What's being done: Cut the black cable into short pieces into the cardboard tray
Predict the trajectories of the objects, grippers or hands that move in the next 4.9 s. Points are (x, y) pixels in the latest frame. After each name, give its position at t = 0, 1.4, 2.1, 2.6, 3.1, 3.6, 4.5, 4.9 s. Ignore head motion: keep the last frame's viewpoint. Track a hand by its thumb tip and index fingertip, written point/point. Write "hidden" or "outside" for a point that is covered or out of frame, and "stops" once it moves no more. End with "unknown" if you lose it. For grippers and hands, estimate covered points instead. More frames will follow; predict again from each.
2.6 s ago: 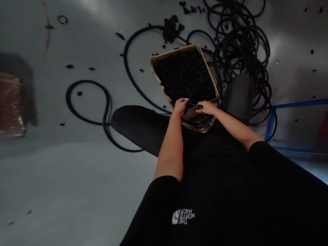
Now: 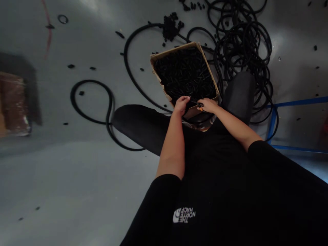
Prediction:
left hand: (192, 97)/(189, 99) (191, 97)/(188, 98) (196, 98)/(193, 105) (195, 103)/(192, 104) (191, 101)/(187, 100) (194, 97)/(190, 99) (191, 96)/(189, 100) (195, 96)/(192, 103)

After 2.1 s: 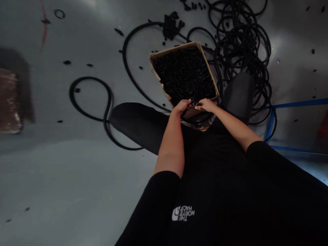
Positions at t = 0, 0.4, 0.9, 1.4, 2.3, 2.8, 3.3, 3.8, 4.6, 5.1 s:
long black cable: (192, 103) (194, 103) (191, 101) (192, 100) (188, 99) (192, 101) (192, 102) (191, 101) (190, 99) (185, 98)
left hand: (195, 98)/(192, 105) (195, 102)/(192, 104) (190, 100)/(186, 99) (193, 97)/(189, 98) (191, 96)/(188, 100) (194, 96)/(191, 103) (195, 98)/(192, 104) (193, 96)/(191, 102) (191, 94)/(190, 99) (187, 94)/(184, 96)
right hand: (195, 108)/(199, 108) (195, 107)/(197, 106) (196, 107)/(198, 105) (196, 109)/(198, 101) (198, 105)/(201, 103) (197, 105)/(200, 102) (196, 106)/(200, 103) (192, 104)/(200, 102) (191, 101)/(201, 99) (200, 106)/(200, 101)

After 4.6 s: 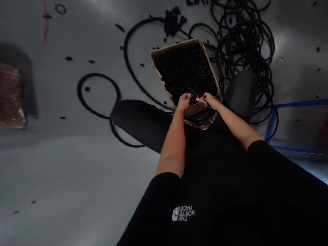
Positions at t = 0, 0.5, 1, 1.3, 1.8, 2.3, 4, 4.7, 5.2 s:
left hand: (193, 92)/(191, 97) (188, 92)/(185, 94) unknown
right hand: (192, 100)/(202, 98) (201, 105)/(201, 99) (200, 105)/(201, 100) (198, 104)/(202, 102) (196, 103)/(202, 100) (199, 103)/(203, 100) (196, 105)/(202, 101) (199, 106)/(200, 101) (196, 101)/(202, 100)

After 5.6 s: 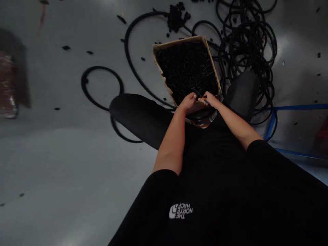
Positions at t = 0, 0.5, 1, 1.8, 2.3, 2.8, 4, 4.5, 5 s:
long black cable: (196, 97) (189, 93) (190, 94) (193, 95) (194, 95) hidden (195, 97) (195, 99) (191, 94)
left hand: (197, 94)/(194, 99) (191, 91)/(188, 92) unknown
right hand: (197, 100)/(203, 98) (200, 102)/(203, 99) (199, 103)/(201, 99) (198, 101)/(202, 99) (199, 104)/(200, 100) (197, 100)/(202, 99) (197, 101)/(201, 100) (199, 104)/(202, 101) (201, 106)/(200, 101)

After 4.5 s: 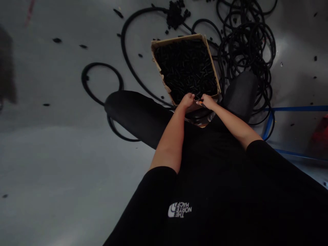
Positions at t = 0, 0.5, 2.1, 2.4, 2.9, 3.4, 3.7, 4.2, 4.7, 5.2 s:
long black cable: (195, 98) (191, 93) (195, 98) (189, 92) (190, 92) (194, 95) (189, 93) (196, 97) stops
left hand: (196, 95)/(194, 98) (191, 91)/(190, 92) (196, 96)/(194, 100) (191, 89)/(188, 92) (191, 90)/(188, 92) (195, 93)/(191, 94) (193, 90)/(189, 92) (196, 96)/(195, 96) (196, 96)/(194, 98) (195, 93)/(192, 97)

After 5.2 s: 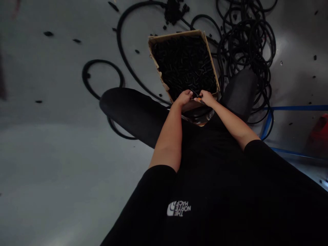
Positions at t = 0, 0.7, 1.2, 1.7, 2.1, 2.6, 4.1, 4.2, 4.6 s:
long black cable: (193, 94) (192, 92) (195, 95) (192, 94) (193, 95) (193, 94) (193, 93) (195, 95) (187, 90)
left hand: (194, 91)/(191, 95) (192, 90)/(190, 91) (197, 94)/(193, 94) (192, 92)/(190, 94) (194, 93)/(193, 94) (194, 91)/(191, 96) (195, 90)/(193, 93) (197, 91)/(194, 96) (188, 87)/(185, 88)

